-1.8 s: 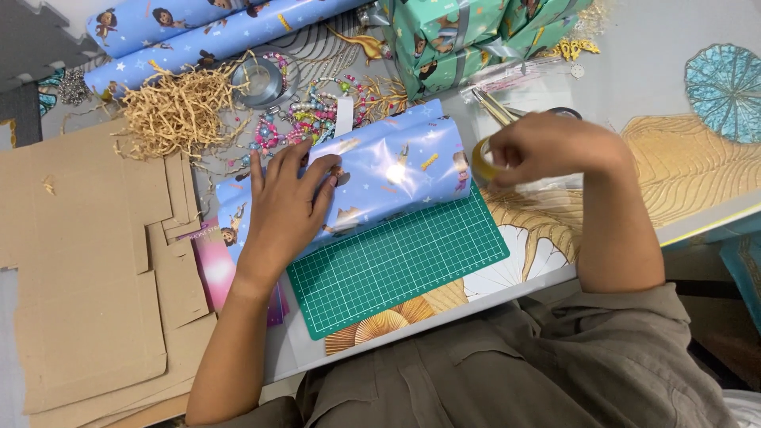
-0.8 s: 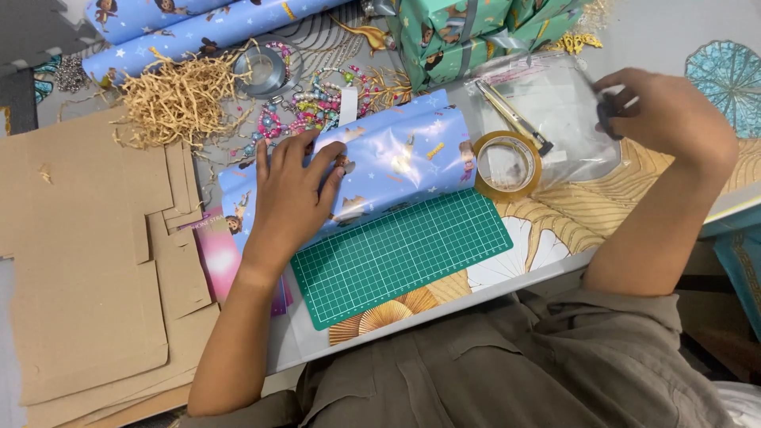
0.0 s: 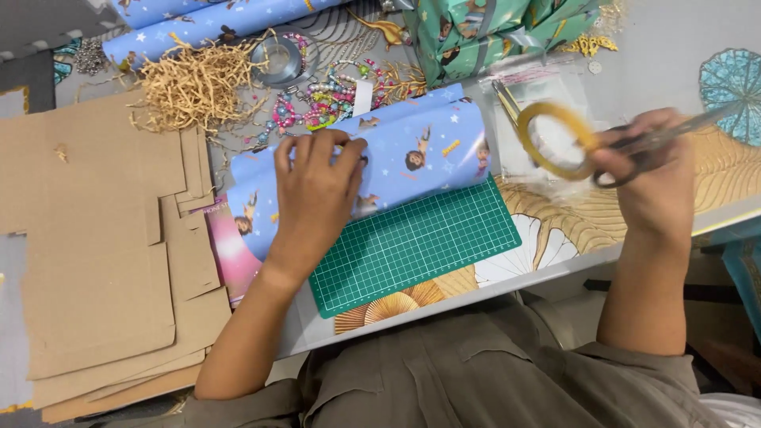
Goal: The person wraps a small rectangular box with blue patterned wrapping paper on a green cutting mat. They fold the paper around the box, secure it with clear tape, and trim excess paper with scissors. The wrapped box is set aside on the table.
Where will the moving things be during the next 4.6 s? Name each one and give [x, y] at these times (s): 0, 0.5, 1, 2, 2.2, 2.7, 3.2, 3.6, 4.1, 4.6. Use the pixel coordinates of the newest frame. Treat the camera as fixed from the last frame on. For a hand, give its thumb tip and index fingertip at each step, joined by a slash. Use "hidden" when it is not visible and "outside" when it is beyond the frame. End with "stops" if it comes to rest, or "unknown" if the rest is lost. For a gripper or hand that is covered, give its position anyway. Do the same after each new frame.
yellowish clear tape roll: [559, 140] [460, 132] [372, 143] [358, 128] [356, 123] [349, 126] [298, 118] [308, 123] [319, 125] [326, 120]
black-handled scissors: [660, 138] [562, 117] [458, 97] [413, 147] [412, 147] [394, 153] [384, 163] [375, 157] stops
blue patterned wrapping paper sheet: [366, 166] [372, 189] [390, 231] stops
left hand: [357, 161]/[360, 145] [387, 174]/[365, 121] [346, 162]/[338, 119] [321, 149]/[318, 142] [319, 143]/[310, 131] [335, 154]/[324, 134] [337, 160]/[295, 134] [341, 163]/[311, 135] [343, 163]/[324, 131] [349, 165]/[343, 137]
right hand: [594, 156]/[634, 133] [522, 139]/[545, 111] [424, 149]/[435, 113] [376, 168]/[394, 155] [376, 165]/[392, 153] [370, 167]/[380, 156] [412, 175]/[402, 160] [335, 155]/[326, 140] [340, 140]/[327, 114] [351, 142]/[348, 140]

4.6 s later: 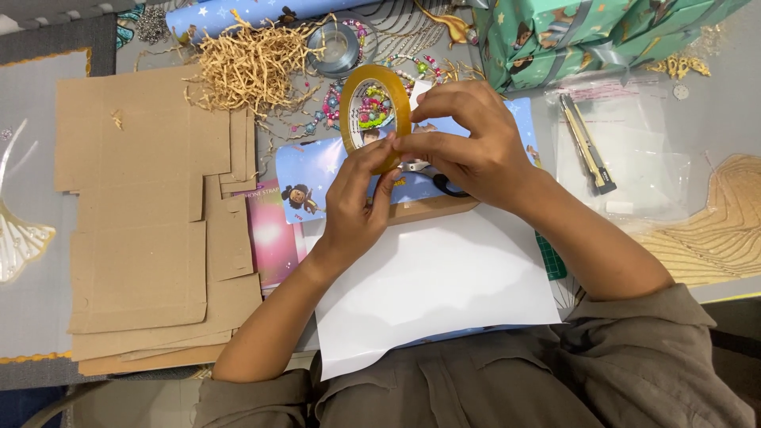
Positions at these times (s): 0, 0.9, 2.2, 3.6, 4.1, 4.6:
yellowish clear tape roll: [375, 117] [375, 149] [350, 143] [361, 148] [366, 149] [355, 138]
black-handled scissors: [428, 170] [428, 170] [428, 170] [461, 149] [466, 155] [429, 156]
left hand: [394, 168]/[393, 140] [409, 183]/[399, 151] [380, 166]/[385, 162] [391, 170]/[395, 163] [391, 169]/[397, 164] [374, 155]/[378, 159]
right hand: [400, 147]/[398, 145] [421, 148]/[424, 152] [461, 125]/[461, 120] [414, 158]/[435, 138] [421, 157]/[440, 137] [421, 207]/[434, 146]

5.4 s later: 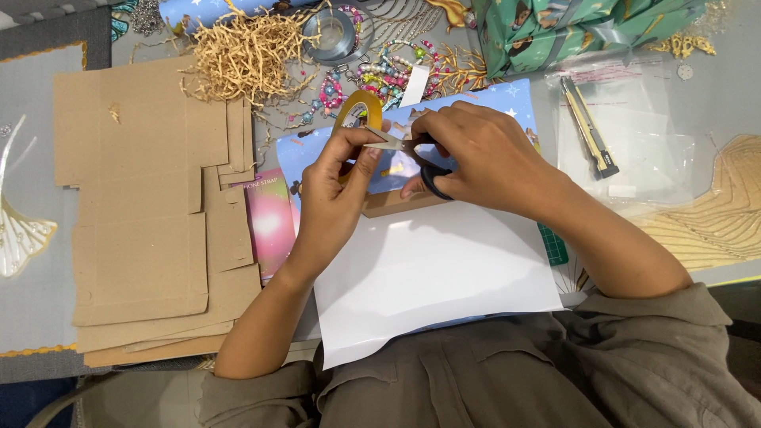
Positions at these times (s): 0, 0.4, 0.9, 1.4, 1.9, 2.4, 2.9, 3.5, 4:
yellowish clear tape roll: [357, 131] [356, 130] [356, 130] [311, 109] [286, 110] [250, 92] [327, 119] [206, 93] [261, 130]
black-handled scissors: [408, 146] [406, 144] [408, 143] [409, 151] [422, 161] [578, 124] [588, 128] stops
left hand: [376, 151]/[381, 147] [372, 147]/[377, 147] [371, 145]/[377, 148] [333, 125]/[269, 72] [331, 126]/[222, 79] [271, 100]/[211, 61] [347, 153]/[287, 84] [226, 98]/[225, 75] [264, 115]/[253, 93]
right hand: [404, 189]/[420, 138] [401, 166]/[419, 128] [419, 156]/[426, 131] [453, 143]/[433, 134] [450, 173]/[434, 137] [593, 137]/[594, 126] [410, 153]/[397, 118] [459, 339]/[426, 281] [487, 275]/[454, 251]

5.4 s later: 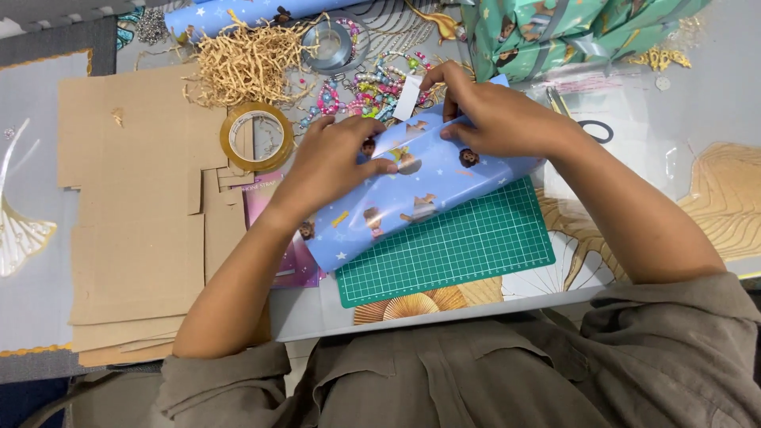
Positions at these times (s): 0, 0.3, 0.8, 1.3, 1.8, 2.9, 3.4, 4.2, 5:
blue patterned wrapping paper sheet: [414, 178] [412, 178] [415, 192] [419, 192] [416, 195] [417, 194] [419, 196] [416, 184] [441, 181]
left hand: [399, 169]/[386, 131] [390, 163]/[382, 140] [391, 167]/[390, 150] [450, 231]/[421, 177] [454, 230]/[426, 178] [457, 227]/[426, 177] [453, 226]/[425, 181] [358, 221]/[351, 191] [360, 198]/[358, 147]
right hand: [445, 134]/[428, 86] [430, 144]/[415, 87] [433, 161]/[416, 104] [438, 161]/[417, 90] [410, 158]/[424, 154] [425, 152]/[422, 120] [427, 149]/[419, 124] [453, 208]/[448, 207] [483, 155]/[528, 76]

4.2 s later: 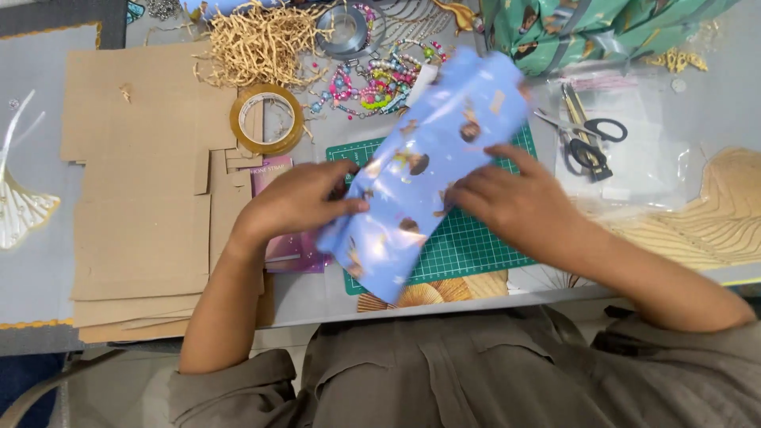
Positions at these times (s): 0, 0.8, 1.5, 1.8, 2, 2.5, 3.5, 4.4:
blue patterned wrapping paper sheet: [426, 172] [454, 170] [416, 156] [409, 149] [411, 144] [419, 144] [405, 118] [403, 115]
left hand: [366, 206]/[359, 176] [371, 181]/[373, 129] [365, 205]/[382, 156] [385, 215]/[400, 166] [380, 202]/[398, 159] [389, 212]/[417, 177] [387, 196]/[402, 149] [406, 178]/[413, 155]
right hand: [462, 197]/[458, 196] [498, 143]/[550, 63] [478, 188]/[455, 146] [472, 207]/[443, 151] [495, 266]/[486, 257] [445, 316]/[431, 291] [455, 201]/[439, 122] [428, 178]/[417, 156]

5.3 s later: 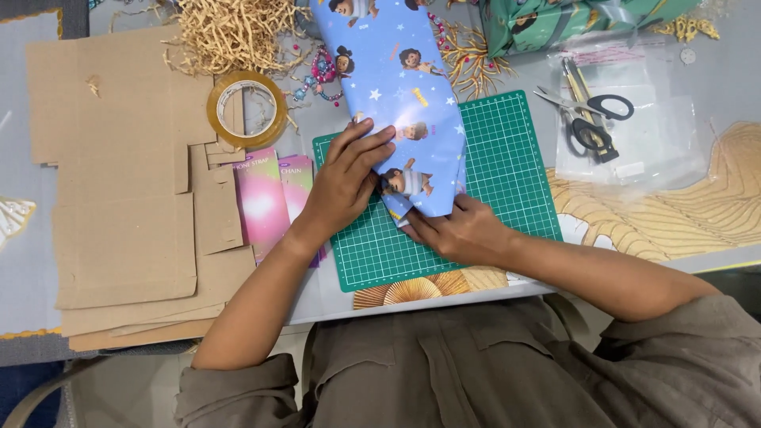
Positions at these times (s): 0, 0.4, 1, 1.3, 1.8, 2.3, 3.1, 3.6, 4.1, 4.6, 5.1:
blue patterned wrapping paper sheet: [398, 105] [397, 100] [400, 104] [398, 99] [396, 96] [393, 97] [394, 92] stops
left hand: [384, 166]/[398, 146] [389, 163]/[402, 139] [398, 167]/[413, 138] [412, 169]/[421, 143] [411, 167]/[425, 137] [407, 175]/[395, 183] [420, 219]/[419, 199] [421, 211]/[422, 191] [424, 206]/[423, 206] [433, 208]/[434, 206] [441, 199]/[433, 197]
right hand: [406, 223]/[407, 208] [417, 221]/[412, 213] [429, 261]/[426, 241] [494, 188]/[492, 170] [458, 202]/[457, 182] [462, 209]/[457, 192] [456, 207]/[458, 189] [451, 195]/[456, 182] [449, 198]/[455, 182] [448, 197]/[455, 183] [451, 184]/[456, 177]

